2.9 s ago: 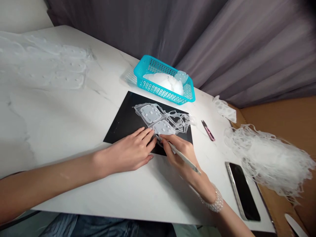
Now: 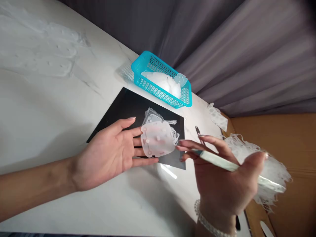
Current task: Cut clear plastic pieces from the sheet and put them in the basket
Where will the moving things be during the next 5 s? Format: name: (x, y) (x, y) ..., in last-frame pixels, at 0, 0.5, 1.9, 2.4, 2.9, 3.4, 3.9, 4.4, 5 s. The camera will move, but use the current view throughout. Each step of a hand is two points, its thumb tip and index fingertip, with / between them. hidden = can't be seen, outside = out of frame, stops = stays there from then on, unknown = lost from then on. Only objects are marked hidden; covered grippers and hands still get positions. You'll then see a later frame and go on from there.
white craft knife: (232, 167) (220, 179) hidden hidden hidden (193, 149) (212, 131) (203, 131) (179, 150)
clear plastic sheet remnant with cut-out holes: (165, 121) (165, 121) (165, 121) (165, 121) (165, 121) (172, 139) (173, 142) (166, 143) (174, 129)
clear square plastic piece: (159, 139) (160, 145) hidden hidden hidden hidden hidden hidden hidden
clear square plastic piece: (154, 118) (154, 118) (154, 118) (154, 118) (154, 118) (159, 126) (158, 123) (159, 123) (159, 126)
left hand: (138, 120)/(163, 131) (144, 139)/(165, 135) (131, 150)/(141, 164) unknown
right hand: (261, 148)/(197, 141) (179, 142)/(196, 156) unknown

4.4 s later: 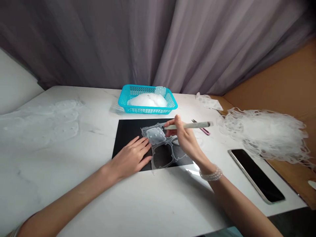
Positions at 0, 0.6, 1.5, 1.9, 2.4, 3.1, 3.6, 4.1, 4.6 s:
white craft knife: (188, 126) (179, 149) (180, 161) (175, 167) (165, 167) (227, 126) (200, 128) (196, 145) (217, 139)
clear plastic sheet remnant with cut-out holes: (168, 148) (170, 134) (173, 135) (175, 135) (180, 136) (165, 147) (168, 158) stops
clear square plastic piece: (156, 135) (159, 137) (159, 137) (159, 137) (159, 137) (186, 131) (168, 140) (155, 145) (158, 147)
left hand: (151, 156)/(154, 146) (155, 166)/(158, 150) (153, 165)/(157, 151) (157, 163)/(159, 152) (155, 164)/(159, 153) (150, 137)/(151, 142) (153, 142)/(160, 137) (134, 132)/(160, 134) (135, 134)/(162, 133)
right hand: (176, 116)/(166, 127) (161, 144)/(156, 144) (161, 149)/(155, 146) (160, 153)/(151, 146) (157, 150)/(149, 145) (211, 122)/(204, 118) (189, 125)/(179, 122) (192, 129)/(166, 140) (193, 122)/(196, 136)

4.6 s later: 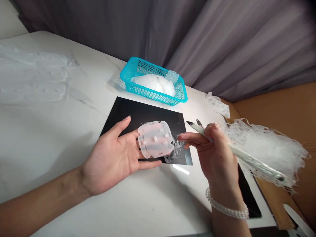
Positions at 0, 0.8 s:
white craft knife: (237, 153) (205, 172)
clear square plastic piece: (156, 139) (149, 144)
left hand: (134, 118)/(166, 125) (133, 123)/(159, 128)
right hand: (210, 123)/(208, 140) (172, 140)/(190, 155)

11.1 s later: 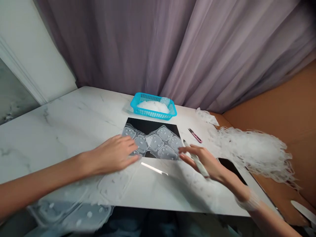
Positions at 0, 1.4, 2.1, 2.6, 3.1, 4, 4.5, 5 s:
white craft knife: (196, 160) (161, 136) (156, 138) (182, 126) (120, 129) (202, 154) (187, 125) (194, 132)
large clear molded plastic sheet: (170, 150) (177, 166) (176, 168) (190, 162) (155, 150) (154, 153) (146, 153) (144, 158)
large clear molded plastic sheet: (99, 186) (108, 185) (105, 188) (73, 167) (90, 133) stops
left hand: (142, 146)/(141, 146) (141, 126)/(142, 130) (148, 138)/(146, 144) (109, 102)/(110, 110) (105, 107)/(105, 108) (144, 126)/(141, 128) (131, 135)/(132, 130) unknown
right hand: (177, 155)/(175, 152) (155, 129)/(155, 133) (154, 133)/(155, 138) (177, 119)/(176, 127) (118, 135)/(119, 126) (193, 152)/(198, 153) (181, 122)/(187, 125) (187, 122)/(178, 123)

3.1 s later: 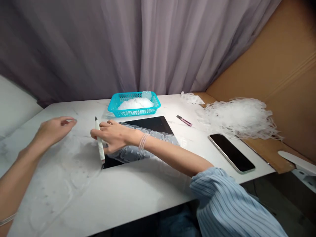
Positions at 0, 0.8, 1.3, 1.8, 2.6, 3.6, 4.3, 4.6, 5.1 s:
white craft knife: (100, 141) (193, 138) (171, 114) (179, 119) (170, 123) (167, 125) (167, 135) (161, 146) (151, 147)
large clear molded plastic sheet: (146, 150) (143, 152) (134, 155) (129, 156) (132, 159) (130, 161) (128, 163) (128, 162) (132, 153)
left hand: (78, 122)/(80, 122) (127, 130)/(124, 132) (115, 144)/(116, 137) unknown
right hand: (99, 149)/(98, 138) (184, 139)/(188, 138) (165, 113)/(171, 114) (170, 111)/(163, 115) (155, 126)/(156, 127) (152, 130)/(151, 132) (152, 134)/(150, 137) (152, 136)/(148, 133) (151, 136)/(148, 133)

